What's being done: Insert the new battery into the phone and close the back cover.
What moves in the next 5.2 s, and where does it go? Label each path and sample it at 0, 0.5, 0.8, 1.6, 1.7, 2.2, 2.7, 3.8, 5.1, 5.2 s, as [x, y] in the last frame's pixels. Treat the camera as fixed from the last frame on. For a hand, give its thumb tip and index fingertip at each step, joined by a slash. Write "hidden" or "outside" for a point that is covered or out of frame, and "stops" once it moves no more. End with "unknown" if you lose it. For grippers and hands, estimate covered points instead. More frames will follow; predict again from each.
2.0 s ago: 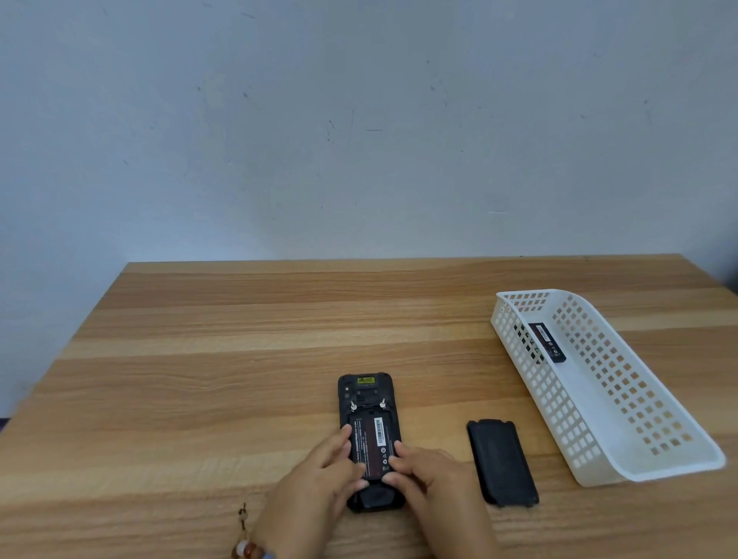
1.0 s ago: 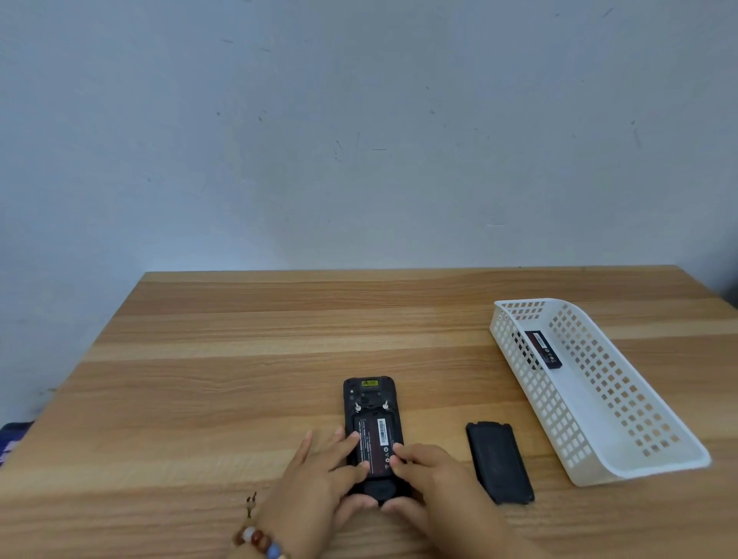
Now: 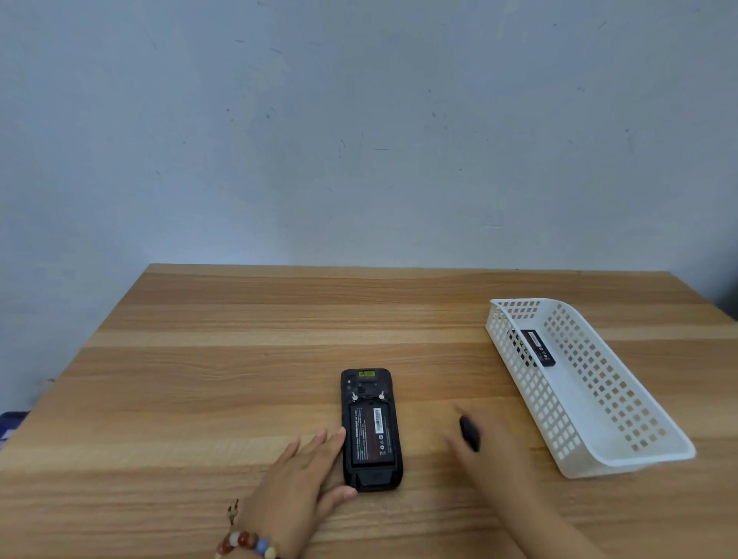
black phone back cover: [472, 436] [490, 439] [488, 434] [410, 369] [407, 370] [383, 394] [372, 407] [374, 419] stops
left hand: [352, 465]/[341, 446] [351, 467]/[341, 413] [351, 466]/[342, 421] [352, 475]/[345, 417] [351, 471]/[343, 418] [355, 475]/[341, 419] [353, 472]/[340, 421] [357, 479]/[355, 425] stops
right hand: [438, 427]/[449, 390] [465, 433]/[490, 409] [467, 435]/[497, 395] [428, 373]/[427, 341] [424, 369]/[426, 340] [391, 387]/[393, 359] [380, 403]/[377, 376] [379, 414]/[379, 388] stops

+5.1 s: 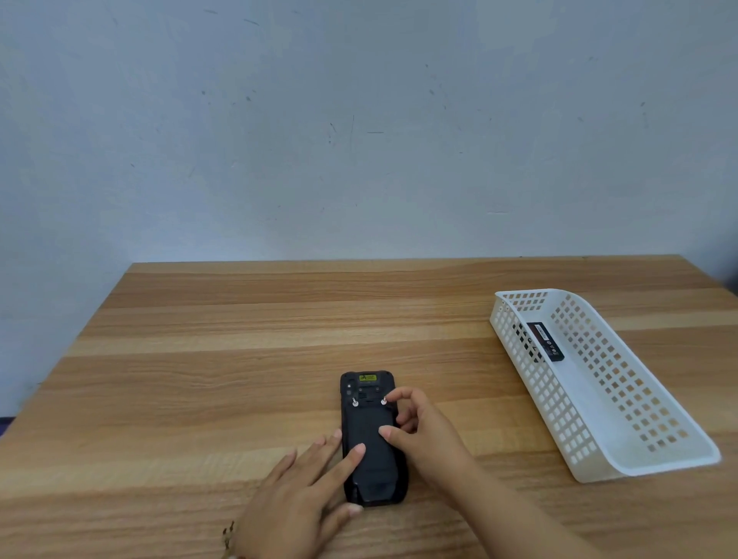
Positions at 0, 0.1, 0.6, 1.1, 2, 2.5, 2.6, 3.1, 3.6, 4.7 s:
black phone back cover: [374, 446] [374, 446] [370, 443] [368, 451] [362, 472] stops
left hand: [358, 494]/[357, 436] [357, 493]/[358, 437] [358, 493]/[359, 435] [356, 491]/[359, 433] [362, 506]/[357, 423] [363, 512]/[359, 427] [361, 500]/[358, 428] [362, 513]/[360, 426] [355, 483]/[355, 423] [360, 517]/[357, 426]
right hand: [378, 425]/[381, 400] [378, 423]/[382, 397] [378, 421]/[382, 383] [377, 422]/[378, 379] [375, 421]/[374, 381] [374, 422]/[377, 387] [376, 420]/[378, 389] [372, 418]/[368, 375] [343, 423]/[348, 381] [343, 420]/[354, 389]

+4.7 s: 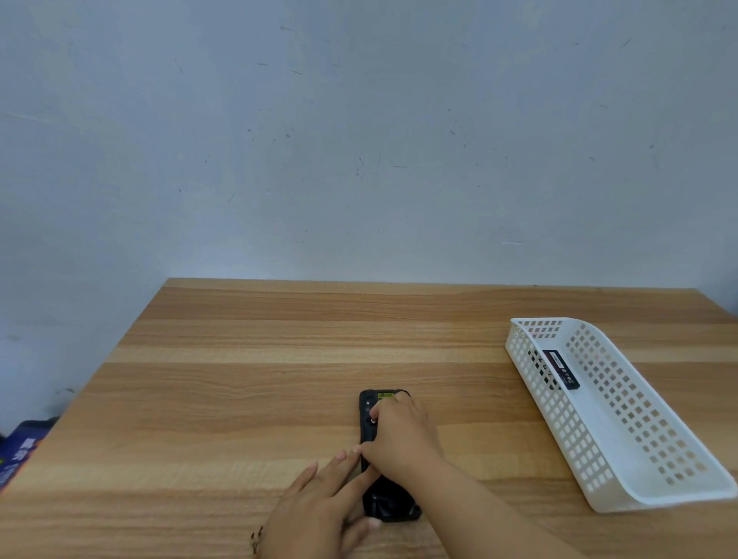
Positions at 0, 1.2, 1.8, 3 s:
left hand: [379, 531]/[377, 441] [379, 514]/[375, 442] [372, 498]/[359, 436] [370, 519]/[367, 432]
right hand: [362, 436]/[373, 406] [383, 434]/[386, 393] [426, 503]/[411, 423] [422, 488]/[418, 421]

